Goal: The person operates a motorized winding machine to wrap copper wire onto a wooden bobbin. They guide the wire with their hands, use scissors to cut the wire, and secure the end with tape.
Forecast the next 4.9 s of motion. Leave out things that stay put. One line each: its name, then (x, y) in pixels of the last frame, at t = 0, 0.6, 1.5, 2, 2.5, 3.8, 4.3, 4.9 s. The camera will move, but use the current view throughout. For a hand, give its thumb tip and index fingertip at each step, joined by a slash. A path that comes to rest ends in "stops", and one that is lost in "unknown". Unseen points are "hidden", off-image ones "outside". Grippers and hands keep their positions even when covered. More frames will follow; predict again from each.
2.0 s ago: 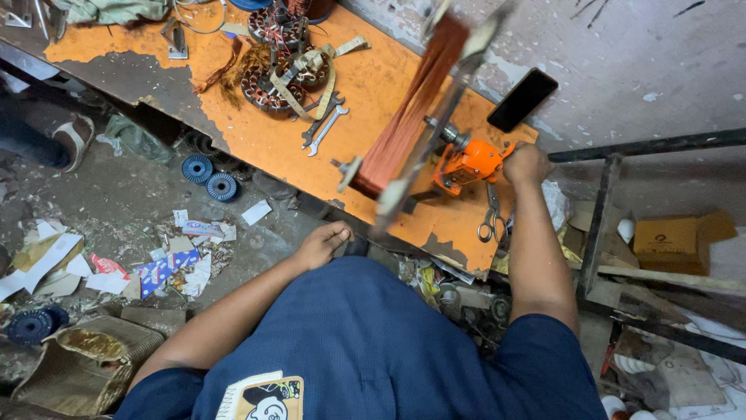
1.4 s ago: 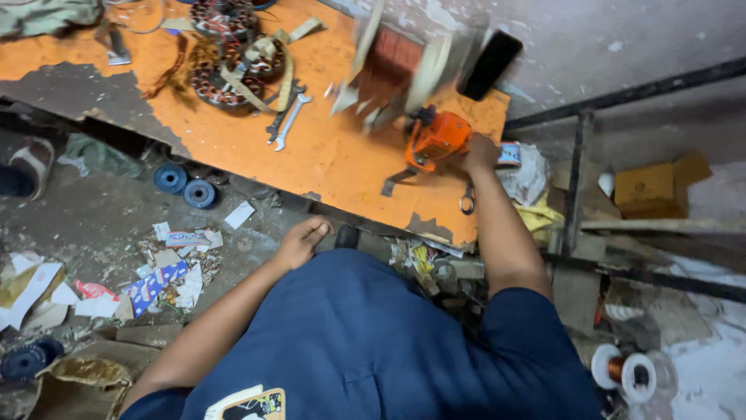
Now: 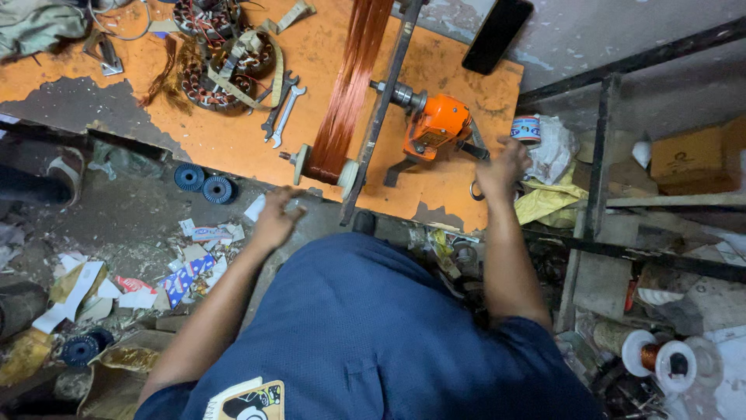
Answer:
winding arm with copper wire coil: (361, 87) (361, 87) (348, 80) (346, 79) (351, 77) (346, 80) stops
left hand: (305, 206)/(302, 187) (268, 121)/(268, 119) (321, 79)/(315, 65) (333, 78)/(320, 53) (337, 75)/(331, 38) (337, 74)/(327, 51) (340, 84)/(337, 57) (332, 82)/(334, 58)
right hand: (466, 156)/(496, 137) (455, 114)/(468, 108) (401, 110)/(425, 98) (401, 110)/(424, 100) stops

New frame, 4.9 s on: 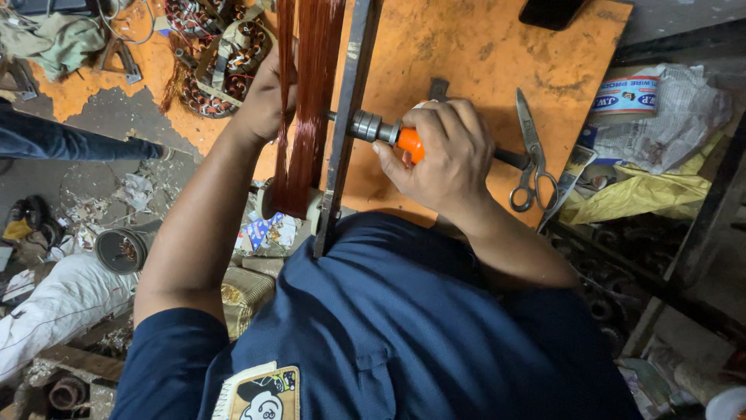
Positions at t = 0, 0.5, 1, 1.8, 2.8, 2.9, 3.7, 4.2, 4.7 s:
winding arm with copper wire coil: (322, 93) (317, 94) (317, 92) (318, 95) (311, 118) (322, 103) (323, 107) (357, 100) (318, 124)
metal scissors: (534, 157) (534, 157) (534, 157) (534, 157) (534, 157) (534, 157) (540, 148) (549, 170) (516, 231)
left hand: (317, 86)/(318, 54) (300, 93)/(319, 68) (299, 106)/(312, 65) (301, 72)/(300, 72) (318, 88)/(330, 82) (322, 89)/(332, 79) (330, 89)/(335, 88) (340, 112)/(342, 110) (336, 117)/(338, 112)
right hand: (375, 141)/(410, 129) (378, 141)/(410, 128) (376, 139)/(411, 129) (381, 140)/(409, 128) (386, 138)/(417, 92) (410, 147)/(433, 94) (536, 178)/(551, 164) (537, 195)/(557, 187) (527, 245)/(531, 260)

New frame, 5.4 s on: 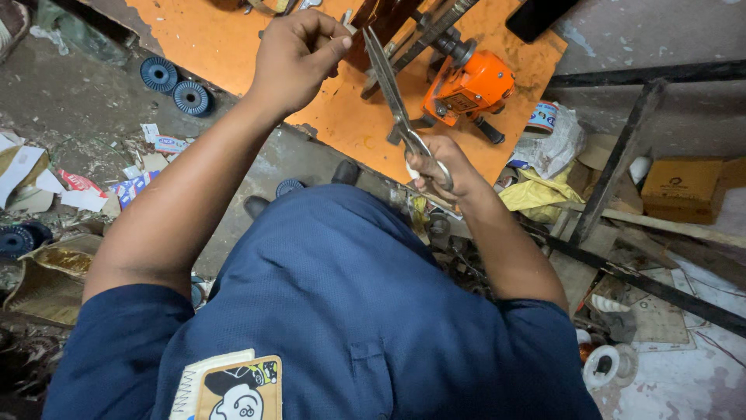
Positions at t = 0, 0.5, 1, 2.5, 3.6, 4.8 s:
winding arm with copper wire coil: (402, 29) (402, 29) (402, 29) (402, 29) (386, 43) (382, 53)
metal scissors: (403, 123) (408, 134) (550, 132) (479, 160) stops
left hand: (345, 40)/(342, 43) (340, 69)/(335, 69) (357, 395)/(370, 379) (299, 149)/(291, 151) (243, 231)/(241, 236) (379, 17)/(374, 30)
right hand: (415, 158)/(413, 165) (416, 187)/(427, 179) (518, 153)/(521, 156) (518, 40)/(525, 40) (427, 25)/(422, 2) (413, 40)/(396, 9)

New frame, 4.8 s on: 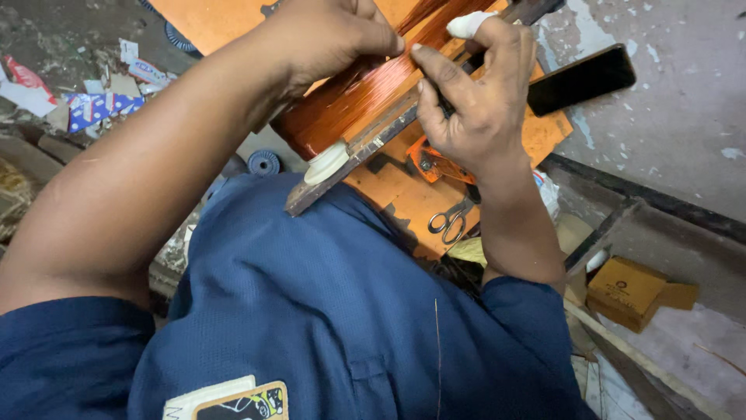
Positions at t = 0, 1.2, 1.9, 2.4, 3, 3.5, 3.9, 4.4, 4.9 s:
winding arm with copper wire coil: (390, 87) (387, 83) (399, 71) (422, 50) (419, 48) (405, 52) (397, 58) (397, 70) (441, 46)
left hand: (400, 47)/(391, 58) (398, 41)/(388, 22) (374, 104)/(378, 78) (377, 94)/(373, 86) (376, 96)/(372, 93) (373, 103)/(370, 95) (366, 100)/(369, 83) (372, 97)/(381, 78) (433, 73)/(428, 73)
right hand: (427, 86)/(419, 50) (439, 86)/(421, 47) (431, 83)/(410, 46) (476, 392)/(444, 390) (440, 91)/(451, 92) (438, 74)/(424, 49) (420, 74)/(418, 59) (405, 51)/(410, 26) (454, 26)/(444, 14)

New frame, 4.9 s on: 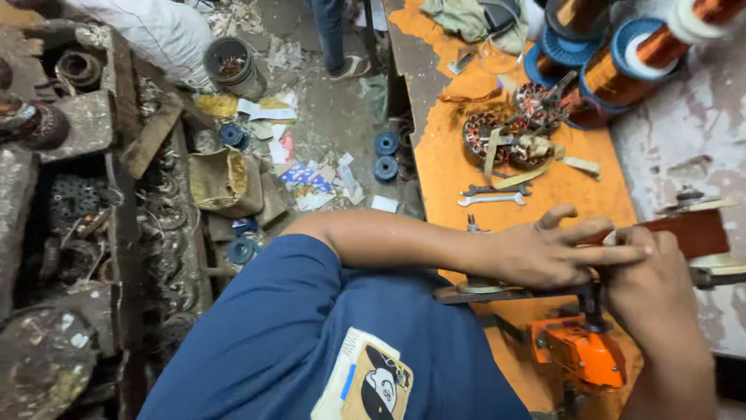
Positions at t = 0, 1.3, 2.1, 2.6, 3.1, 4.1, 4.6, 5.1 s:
left hand: (575, 275)/(570, 273) (561, 270)/(575, 266) (572, 270)/(561, 263) (581, 258)/(597, 252) (572, 258)/(588, 258) (580, 262)/(585, 252) (571, 274)/(578, 263) (578, 262)/(582, 255)
right hand: (608, 253)/(603, 243) (599, 262)/(582, 247) (602, 257)/(611, 243) (578, 271)/(585, 264) (589, 269)/(598, 266) (583, 272)/(591, 269) (587, 272)/(595, 270) (588, 273)/(597, 271)

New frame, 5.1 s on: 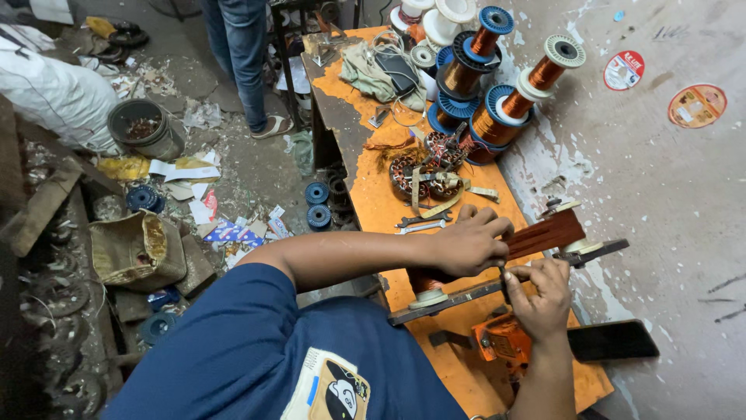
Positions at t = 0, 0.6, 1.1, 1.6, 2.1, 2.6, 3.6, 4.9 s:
left hand: (499, 267)/(500, 261) (494, 271)/(499, 265) (498, 270)/(499, 259) (501, 278)/(501, 264) (500, 277)/(500, 270) (496, 273)/(495, 260) (495, 271)/(497, 261) (479, 230)/(477, 224)
right hand: (508, 274)/(514, 272) (511, 272)/(517, 270) (507, 272)/(513, 270) (508, 272)/(514, 269) (509, 271)/(515, 269) (511, 269)/(517, 266) (511, 272)/(517, 269) (557, 275)/(573, 269)

